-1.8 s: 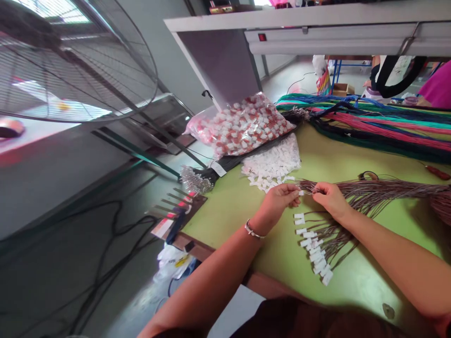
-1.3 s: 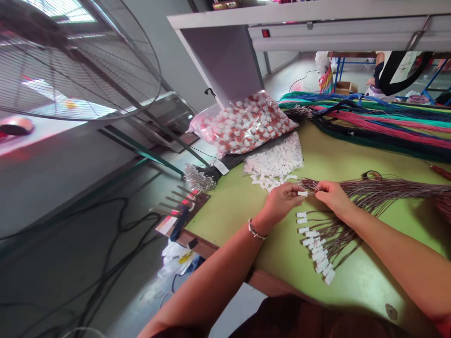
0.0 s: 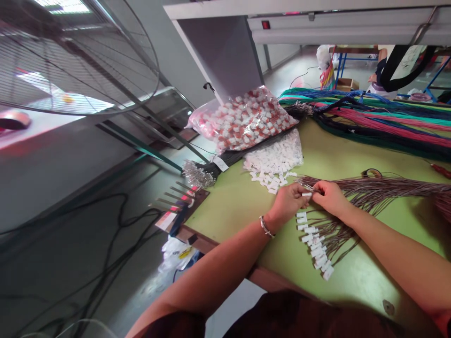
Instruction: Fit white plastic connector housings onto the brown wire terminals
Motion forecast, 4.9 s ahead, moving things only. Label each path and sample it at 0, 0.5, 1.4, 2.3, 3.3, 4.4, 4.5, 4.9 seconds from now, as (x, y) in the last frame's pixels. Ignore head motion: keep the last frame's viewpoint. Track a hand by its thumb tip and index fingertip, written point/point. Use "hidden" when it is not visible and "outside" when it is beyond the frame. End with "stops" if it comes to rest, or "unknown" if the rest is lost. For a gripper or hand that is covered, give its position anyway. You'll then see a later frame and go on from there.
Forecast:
white plastic connector housing: (307, 195) (306, 197) (301, 212) stops
white plastic connector housing: hidden hidden (289, 169) (303, 190) (308, 194) (305, 209) stops
left hand: (313, 198)/(308, 196) (311, 200)/(307, 198) (292, 174)/(296, 172) (303, 183)/(305, 188) (307, 197)/(305, 198) (296, 199)/(302, 199) (288, 187)/(291, 187) (287, 181)/(289, 181)

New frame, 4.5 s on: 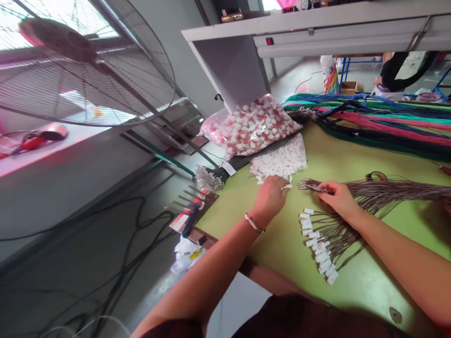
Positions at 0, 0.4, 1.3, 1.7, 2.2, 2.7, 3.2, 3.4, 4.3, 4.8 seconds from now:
white plastic connector housing: (288, 186) (287, 182) (304, 194) (310, 197) (313, 199) (308, 197) stops
left hand: (292, 190)/(295, 190) (292, 185)/(293, 184) (307, 198)/(306, 192) (309, 199)/(311, 196) (309, 201)/(312, 202) (311, 201)/(310, 197) (310, 201)/(312, 198) (311, 203)/(315, 200) (313, 197)/(311, 198) (312, 200)/(313, 197)
right hand: (317, 195)/(317, 194) (319, 194)/(320, 197) (321, 195)/(320, 197) (319, 201)/(317, 202) (317, 203)/(319, 204) (319, 202)/(321, 204) (320, 201)/(322, 203) (319, 202)/(320, 204) (319, 200)/(317, 199) (320, 199)/(322, 202)

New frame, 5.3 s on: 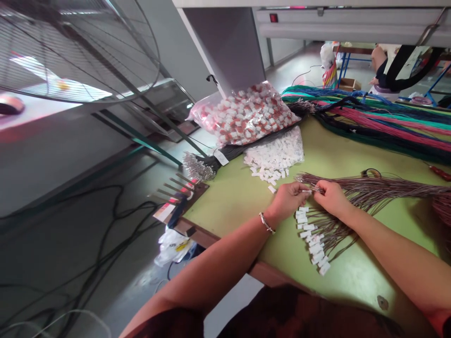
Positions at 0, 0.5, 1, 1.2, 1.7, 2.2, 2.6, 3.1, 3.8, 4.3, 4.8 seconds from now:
white plastic connector housing: (307, 192) (303, 191) (308, 192) (307, 192) (307, 193) (302, 207) (302, 207) (302, 207) (302, 207) hidden hidden
white plastic connector housing: (272, 189) (272, 189) (272, 189) (272, 189) (272, 189) (270, 187) (286, 188) (306, 188) (308, 191) stops
left hand: (309, 194)/(310, 192) (305, 193)/(307, 191) (309, 194)/(311, 193) (308, 194)/(309, 193) (307, 195)/(309, 195) (279, 200)/(286, 198) (273, 185)/(277, 186) (309, 184)/(305, 186) (314, 193)/(308, 191) stops
right hand: (315, 193)/(317, 196) (316, 192)/(317, 195) (315, 193)/(318, 196) (316, 193)/(319, 196) (315, 194)/(319, 197) (310, 195)/(309, 191) (313, 194)/(312, 191) (319, 191)/(320, 193) (316, 193)/(318, 195) stops

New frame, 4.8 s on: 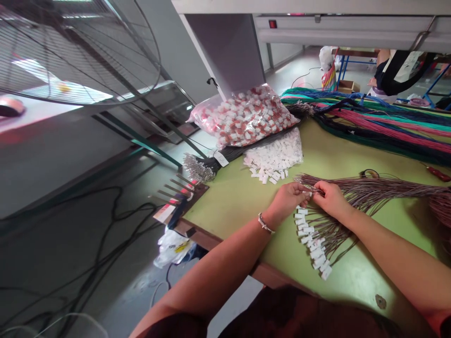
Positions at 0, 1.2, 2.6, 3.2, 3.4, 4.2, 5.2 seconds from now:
white plastic connector housing: (309, 194) (307, 190) (309, 189) (311, 190) (310, 191) (303, 206) (302, 206)
left hand: (314, 194)/(309, 193) (311, 187)/(306, 193) (312, 191)/(309, 193) (312, 190)/(309, 196) (311, 191)/(308, 199) (301, 204)/(300, 205) (292, 186)/(293, 182)
right hand: (315, 195)/(314, 196) (316, 194)/(317, 195) (317, 193)/(317, 194) (316, 194)/(316, 194) (317, 195)/(316, 194) (312, 189)/(313, 186) (318, 192)/(318, 191)

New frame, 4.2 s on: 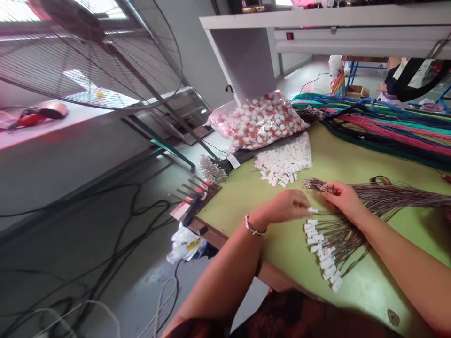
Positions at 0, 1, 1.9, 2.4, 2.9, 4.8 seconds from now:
white plastic connector housing: hidden (301, 186) (321, 194) (316, 194) (319, 196) hidden
left hand: (310, 208)/(309, 210) (301, 190)/(302, 186) (322, 194)/(317, 194) (318, 196)/(315, 189) (321, 200)/(313, 195) unknown
right hand: (322, 194)/(322, 191) (327, 197)/(327, 196) stops

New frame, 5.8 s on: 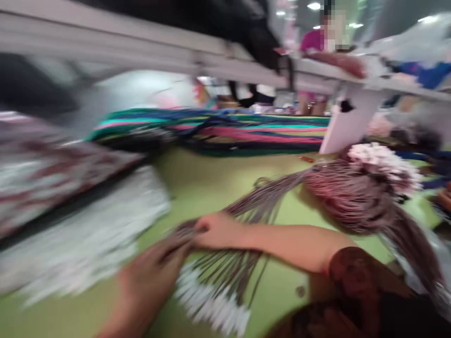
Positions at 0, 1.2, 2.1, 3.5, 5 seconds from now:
white plastic connector housing: hidden (184, 244) (171, 247) (176, 244) (183, 241)
bundle of brown wires: (259, 199) (249, 206) (248, 206) (250, 204) (250, 203)
left hand: (194, 240)/(199, 238) (184, 241)/(184, 242) (168, 240)/(171, 247) (176, 243)/(178, 240) (182, 240)/(183, 249)
right hand: (188, 251)/(197, 246) (194, 236)/(199, 237) (188, 234)/(199, 234) (192, 237)/(199, 237) (199, 238)/(197, 239)

